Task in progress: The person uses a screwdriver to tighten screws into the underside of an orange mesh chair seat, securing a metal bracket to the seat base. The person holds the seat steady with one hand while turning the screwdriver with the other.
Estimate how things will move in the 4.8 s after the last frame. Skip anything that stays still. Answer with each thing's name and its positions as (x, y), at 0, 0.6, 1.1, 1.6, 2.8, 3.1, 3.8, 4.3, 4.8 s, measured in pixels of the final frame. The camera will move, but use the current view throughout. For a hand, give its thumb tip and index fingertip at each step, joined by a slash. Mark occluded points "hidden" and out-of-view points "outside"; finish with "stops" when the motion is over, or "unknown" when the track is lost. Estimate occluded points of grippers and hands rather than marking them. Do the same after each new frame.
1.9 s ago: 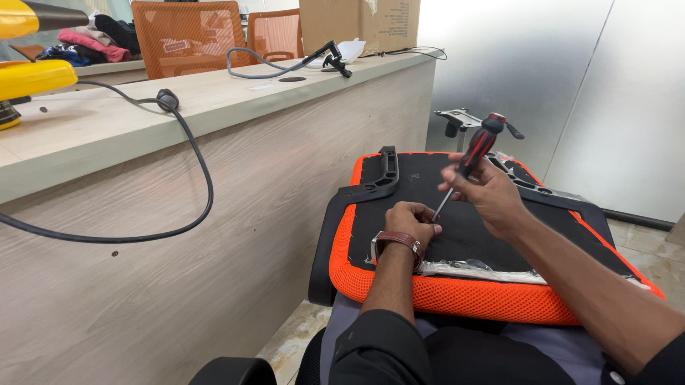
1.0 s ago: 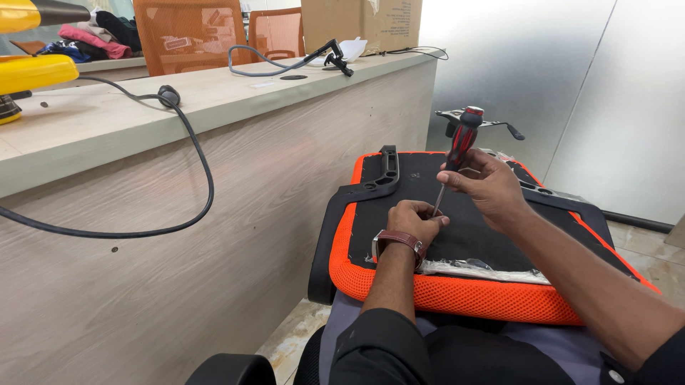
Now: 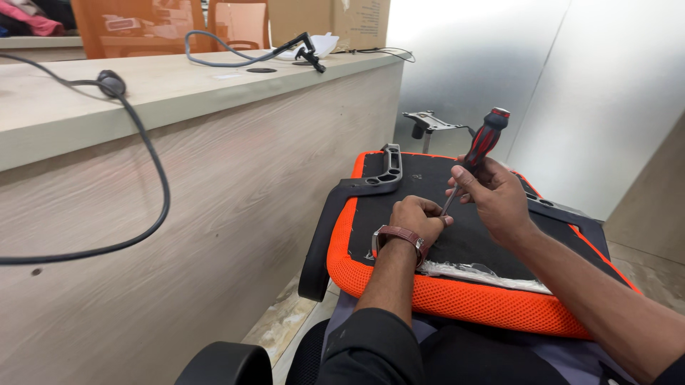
red and black screwdriver: (473, 159) (483, 167) (499, 168) (504, 163) (506, 157) (502, 155) (501, 155) (510, 158) (505, 158)
left hand: (451, 222)/(444, 214) (461, 234)/(453, 225) (468, 231)/(464, 222) (477, 228)/(470, 220) (481, 226)/(478, 219) stops
right hand: (457, 170)/(455, 169) (466, 177)/(466, 172) (486, 175)/(478, 168) (498, 174)/(488, 165) (486, 171)/(494, 154) (499, 168)/(491, 149) (495, 170)/(492, 151) (492, 172)/(497, 160) (503, 167)/(499, 148)

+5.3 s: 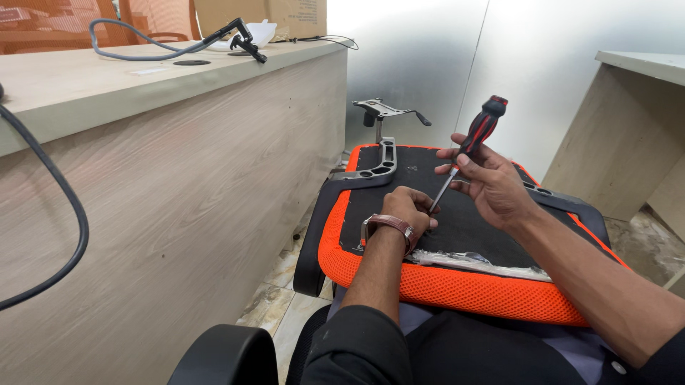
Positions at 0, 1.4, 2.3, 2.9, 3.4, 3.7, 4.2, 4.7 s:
left hand: (437, 224)/(438, 210) (439, 219)/(438, 210) stops
right hand: (463, 157)/(453, 140) (452, 158)/(449, 139) (455, 158)/(457, 150) (446, 160)/(450, 145) (453, 164)/(453, 150) (457, 164)/(459, 146) (462, 164)/(458, 146) (464, 165)/(459, 146)

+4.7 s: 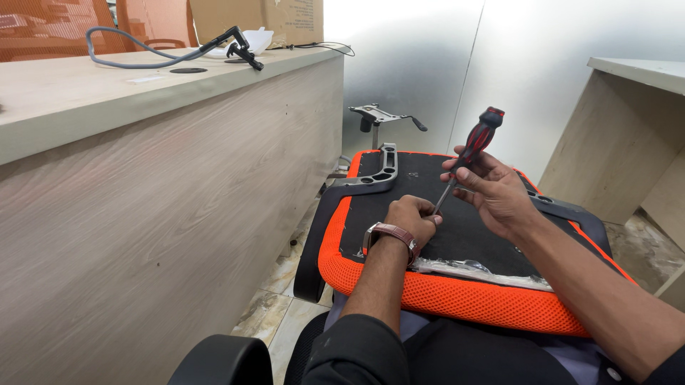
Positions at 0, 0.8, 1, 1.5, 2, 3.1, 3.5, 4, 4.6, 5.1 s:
left hand: (441, 221)/(439, 215) (448, 215)/(443, 208) (445, 213)/(443, 209) (450, 210)/(446, 207) (448, 210)/(443, 207) (446, 208)/(446, 210) (449, 212)/(443, 210) stops

